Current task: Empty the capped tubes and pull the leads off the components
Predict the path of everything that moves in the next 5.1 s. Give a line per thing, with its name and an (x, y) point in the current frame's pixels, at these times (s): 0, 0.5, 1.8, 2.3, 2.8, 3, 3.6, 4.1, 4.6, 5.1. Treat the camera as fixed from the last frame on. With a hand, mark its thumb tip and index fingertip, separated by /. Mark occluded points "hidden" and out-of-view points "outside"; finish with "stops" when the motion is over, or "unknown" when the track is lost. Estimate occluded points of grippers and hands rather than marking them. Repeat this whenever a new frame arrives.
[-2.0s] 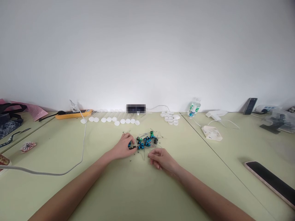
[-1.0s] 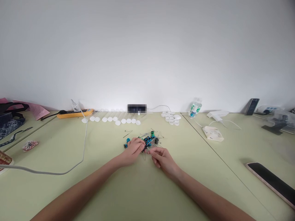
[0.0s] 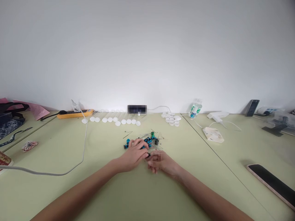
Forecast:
black component with wire leads: (148, 155) (149, 156) hidden (135, 144) hidden hidden hidden hidden (131, 145) (131, 145)
blue component with wire leads: (142, 147) (142, 147) (142, 147) (142, 147) (142, 147) (142, 147) (140, 148) (143, 150) (145, 153) (146, 154)
left hand: (147, 152)/(146, 159) (147, 153)/(146, 161) (141, 145)/(140, 150) (135, 144)/(135, 144) (130, 146)/(139, 142) (134, 145)/(139, 143) (141, 149)/(142, 148) (144, 151)/(144, 150) (146, 154)/(147, 155) (146, 155)/(148, 156)
right hand: (150, 162)/(150, 163) (149, 164)/(152, 164) (149, 158)/(148, 157) (149, 155)/(150, 162) (150, 154)/(151, 159) (151, 153)/(154, 157) (150, 153)/(149, 161) (151, 152)/(147, 158) (151, 155)/(154, 165) (152, 155)/(155, 167)

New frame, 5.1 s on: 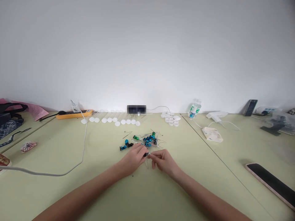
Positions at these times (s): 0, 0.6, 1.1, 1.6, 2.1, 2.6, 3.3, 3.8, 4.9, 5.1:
blue component with wire leads: (146, 155) (145, 155) (146, 155) (147, 156) (148, 157) (147, 156) (147, 156) (148, 153) (126, 149) hidden
left hand: (145, 155)/(148, 157) (147, 155)/(147, 158) (147, 156)/(148, 158) (146, 158)/(148, 160) (146, 158)/(149, 160) (147, 157)/(149, 158) (148, 158)/(149, 157) (149, 155)/(143, 160) (127, 151)/(125, 151) (134, 148)/(132, 144)
right hand: (151, 155)/(154, 167) (151, 156)/(150, 162) (153, 158)/(151, 164) (150, 160)/(155, 162) (151, 161)/(152, 163) (151, 159)/(148, 161) (148, 162)/(153, 160) (149, 163)/(153, 163) (148, 166)/(146, 167) (146, 166)/(149, 169)

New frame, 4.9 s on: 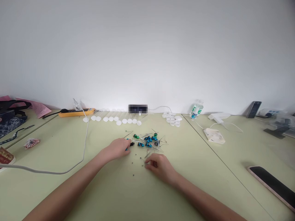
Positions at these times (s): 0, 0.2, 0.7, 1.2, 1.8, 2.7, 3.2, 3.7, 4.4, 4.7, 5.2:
blue component with wire leads: (141, 145) (141, 145) (140, 147) (144, 149) (146, 153) (148, 153) (149, 153) (148, 153) (141, 149) (139, 147) (128, 134)
left hand: (128, 150)/(126, 150) (136, 147)/(133, 143) (140, 148)/(143, 145) (143, 151)/(146, 151) (145, 153)/(148, 154) (150, 155)/(153, 149) (150, 156)/(154, 149) (151, 157)/(154, 150) (144, 151)/(151, 150) (142, 147)/(144, 149) (131, 135)/(134, 133)
right hand: (149, 166)/(147, 167) (147, 166)/(150, 169) (149, 157)/(147, 160) (150, 153)/(147, 156) (153, 156)/(150, 160) (151, 160)/(150, 163) (151, 159)/(149, 162) (149, 161)/(154, 160) (153, 156)/(154, 164) (152, 156)/(155, 166) (152, 156)/(156, 167)

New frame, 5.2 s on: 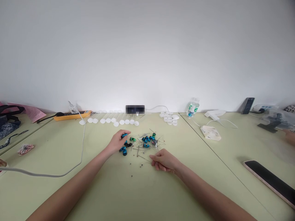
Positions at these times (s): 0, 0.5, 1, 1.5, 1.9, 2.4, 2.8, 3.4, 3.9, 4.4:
green component with wire leads: (133, 139) (133, 139) (132, 140) (131, 134) (146, 145) (147, 148) (147, 148) (148, 151) stops
left hand: (128, 135)/(131, 134) (128, 136)/(129, 136) (134, 141)/(133, 142) (134, 136)/(135, 133) (147, 147)/(147, 144) (149, 150)/(148, 147) (149, 152)/(149, 150) (148, 154)/(153, 153) stops
right hand: (150, 155)/(154, 167) (152, 158)/(152, 163) (152, 153)/(149, 156) (151, 150)/(148, 156) (153, 149)/(152, 158) (153, 150)/(150, 155) (153, 150)/(152, 156) (150, 159)/(157, 160) (150, 160)/(152, 161) (150, 159)/(149, 160)

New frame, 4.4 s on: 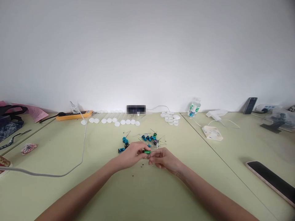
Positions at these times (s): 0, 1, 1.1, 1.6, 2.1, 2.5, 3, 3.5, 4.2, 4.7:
green component with wire leads: (147, 152) (137, 139) (133, 136) (133, 138) hidden hidden hidden (134, 140) stops
blue component with wire leads: (147, 146) (147, 146) (147, 146) (147, 146) (147, 146) (148, 144) (146, 133) (151, 139) (153, 141) (156, 144)
left hand: (149, 155)/(152, 154) (137, 140)/(142, 138) (135, 137)/(139, 135) (136, 140)/(138, 140) (149, 148)/(150, 146) (148, 144)/(149, 145) (146, 131)/(146, 136) (152, 137)/(153, 140) (152, 141)/(152, 150) (154, 144)/(158, 142)
right hand: (151, 159)/(150, 160) (150, 164)/(150, 165) (150, 164)/(150, 165) (150, 165)/(149, 165) (150, 161)/(154, 167) (152, 154)/(151, 159) (157, 144)/(154, 148) (157, 140)/(153, 144) (156, 144)/(154, 150) (157, 149)/(158, 153)

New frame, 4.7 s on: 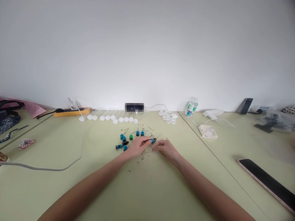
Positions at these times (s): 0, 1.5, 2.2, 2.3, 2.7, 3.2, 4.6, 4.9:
blue component with wire leads: (153, 141) (153, 143) (146, 139) (146, 139) (143, 139) hidden (144, 135) (144, 135)
green component with wire leads: (151, 132) (151, 132) (151, 132) (151, 132) (151, 132) (152, 137) (143, 145) (143, 146)
left hand: (151, 141)/(155, 139) (152, 142)/(156, 141) (146, 140)/(149, 139) (146, 141)/(149, 140) (144, 140)/(147, 139) (154, 140)/(154, 140) (143, 148)/(143, 144) (144, 149)/(143, 143)
right hand: (154, 145)/(154, 150) (153, 148)/(154, 146) (154, 146)/(157, 150) (155, 144)/(156, 148) (154, 148)/(155, 153) (138, 186)/(142, 189) (147, 147)/(145, 152) (147, 148)/(144, 152)

